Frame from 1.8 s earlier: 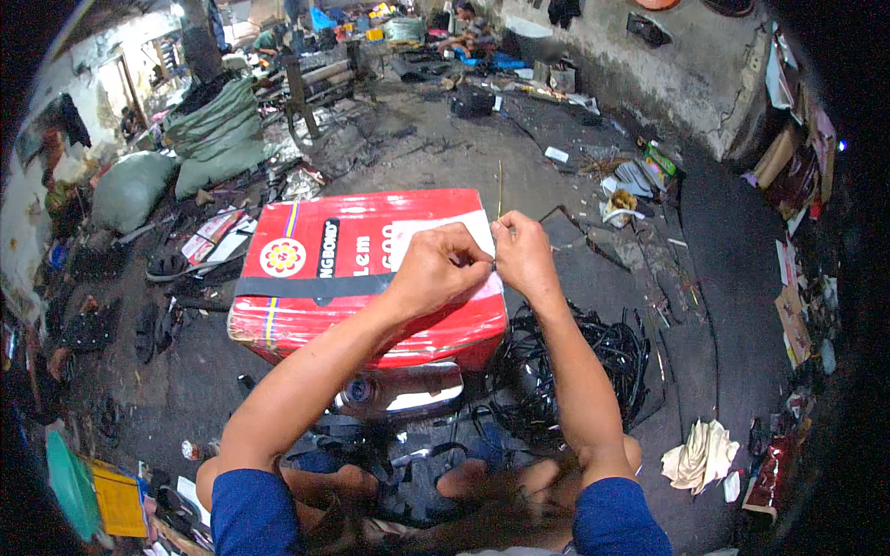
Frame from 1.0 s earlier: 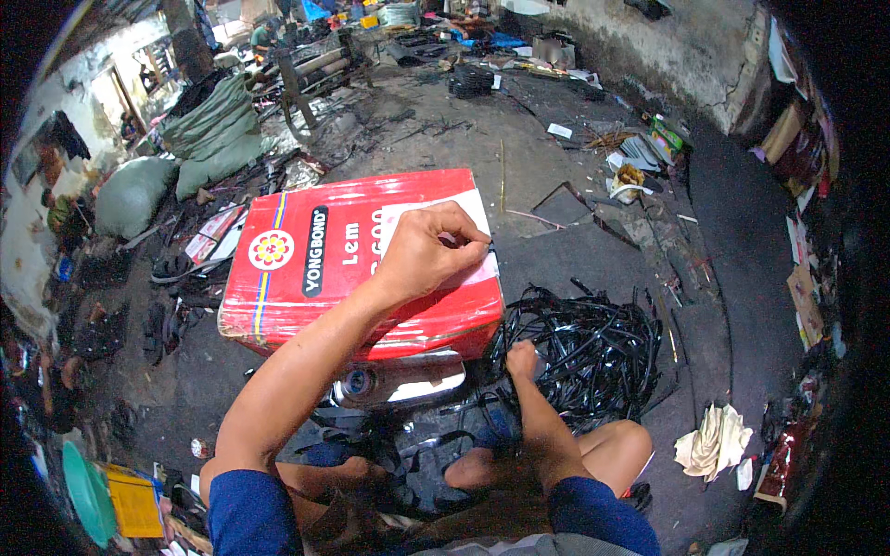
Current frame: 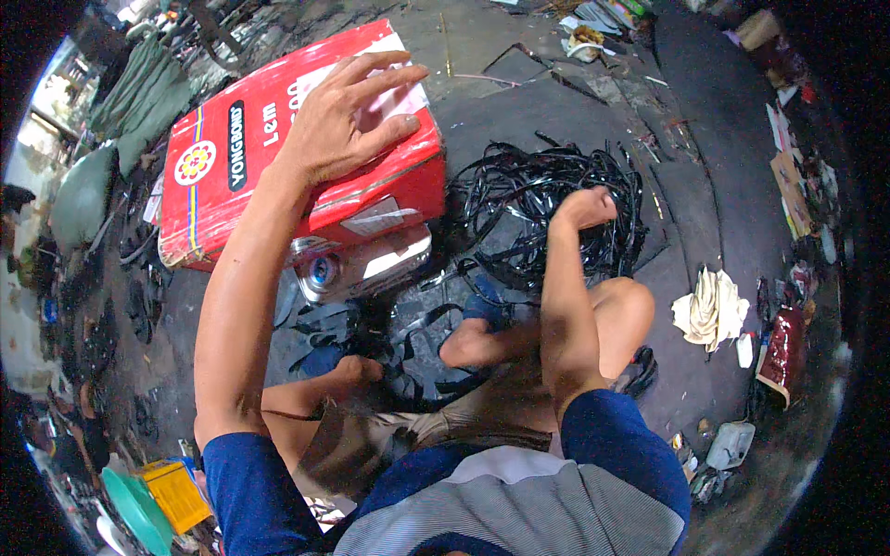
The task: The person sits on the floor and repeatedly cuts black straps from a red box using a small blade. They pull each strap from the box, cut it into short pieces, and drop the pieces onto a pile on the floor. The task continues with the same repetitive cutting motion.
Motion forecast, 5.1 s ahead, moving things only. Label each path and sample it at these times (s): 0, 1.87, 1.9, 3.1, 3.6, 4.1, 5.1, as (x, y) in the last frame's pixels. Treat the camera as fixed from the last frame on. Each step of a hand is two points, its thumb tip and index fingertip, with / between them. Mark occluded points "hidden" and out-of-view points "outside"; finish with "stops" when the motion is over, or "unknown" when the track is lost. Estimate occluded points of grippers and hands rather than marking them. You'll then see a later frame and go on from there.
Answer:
black rubber strap: hidden (331, 238) (320, 233) (248, 165) (245, 170) (249, 166) (262, 160)
left hand: (416, 123)/(420, 75) (306, 218)/(334, 223) (268, 208)/(298, 218) (403, 98)/(393, 87) (398, 112)/(392, 100) (397, 103)/(389, 103) (429, 81)/(426, 82)
right hand: (589, 192)/(581, 192) (377, 274)/(371, 257) (382, 263)/(380, 255) (414, 92)/(416, 75) (420, 104)/(415, 87) (415, 92)/(423, 82) (471, 31)/(460, 70)

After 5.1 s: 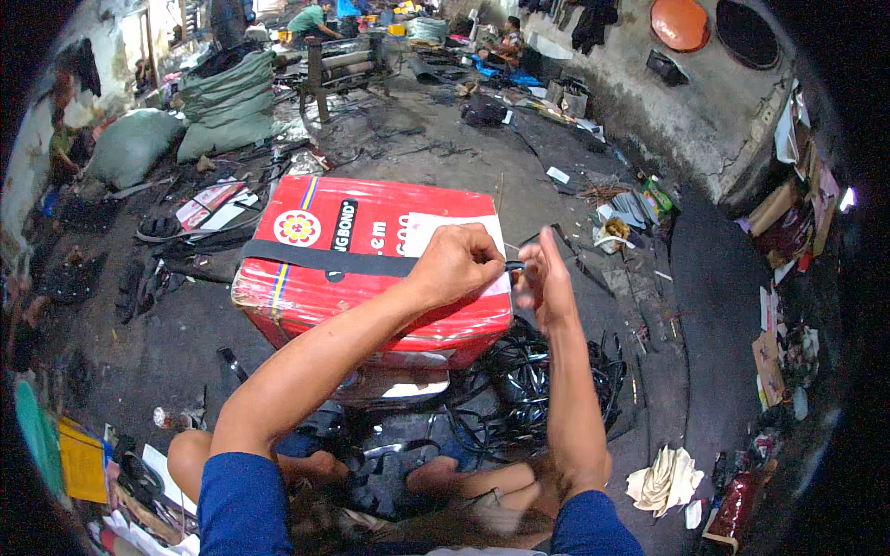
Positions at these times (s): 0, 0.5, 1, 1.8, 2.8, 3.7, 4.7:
black rubber strap: (338, 261) (330, 264) (474, 281) (477, 318) hidden hidden hidden
black rubber strap: hidden hidden hidden hidden hidden (443, 438) (353, 262)
left hand: (496, 262)/(493, 261) (486, 264)/(482, 265) (485, 264)/(482, 266) (476, 269)/(487, 262) (427, 433)/(429, 419) (443, 442)/(436, 448) (242, 217)/(240, 194)
right hand: (538, 230)/(517, 257) (492, 255)/(491, 265) (478, 331)/(478, 341) (485, 369)/(482, 374) (652, 309)/(653, 313) (442, 452)/(440, 431) (470, 262)/(469, 243)

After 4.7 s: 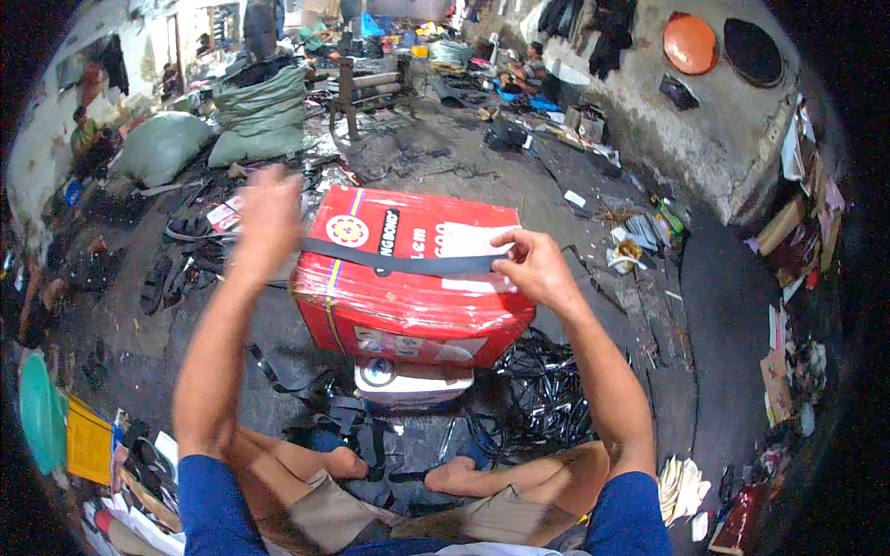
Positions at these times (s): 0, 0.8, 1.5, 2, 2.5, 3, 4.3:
black rubber strap: (389, 263) (362, 258) (363, 251) (369, 251) (369, 257) (381, 261) (479, 328)
left hand: (288, 218)/(287, 196) (486, 276)/(485, 269) (490, 275)/(485, 265) (490, 271)/(486, 268) (501, 270)/(497, 267) (515, 270)/(511, 270) (497, 275)/(508, 273)
right hand: (492, 267)/(491, 251) (502, 279)/(507, 273) (508, 276)/(505, 262) (512, 270)/(514, 268) (515, 256)/(521, 266) (536, 252)/(525, 273) (484, 384)/(485, 388)

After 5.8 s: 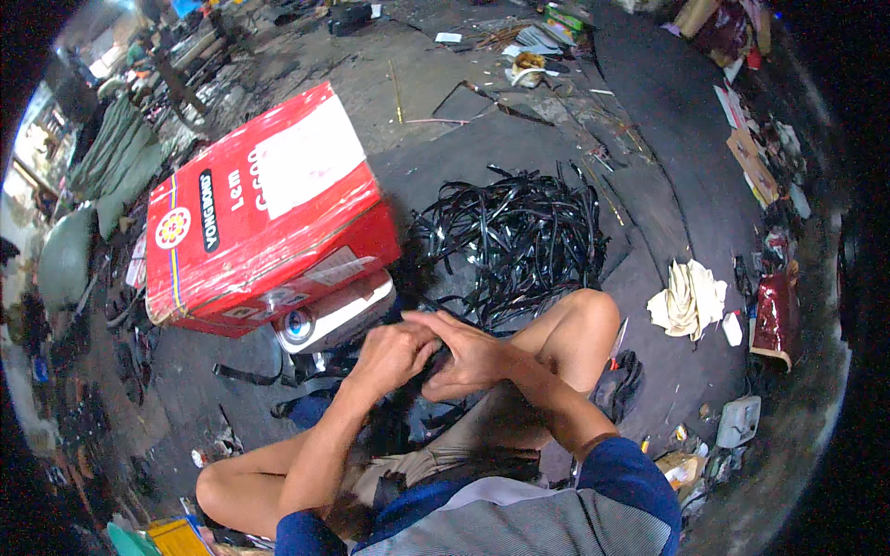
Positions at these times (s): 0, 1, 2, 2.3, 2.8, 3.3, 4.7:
black rubber strap: (426, 364) (389, 305) (208, 223) (212, 224) (213, 226) (214, 224) (228, 213)
left hand: (426, 349)/(423, 343) (391, 330)/(389, 286) (117, 295)/(114, 291) (322, 157)/(307, 128) (338, 162)/(331, 155) (334, 160)/(330, 152) (356, 137)/(351, 141)
right hand: (430, 366)/(416, 320) (421, 302)/(419, 266) (329, 142)/(342, 150) (337, 152)/(337, 140) (351, 156)/(351, 143) (352, 151)/(353, 136) (363, 89)/(376, 113)

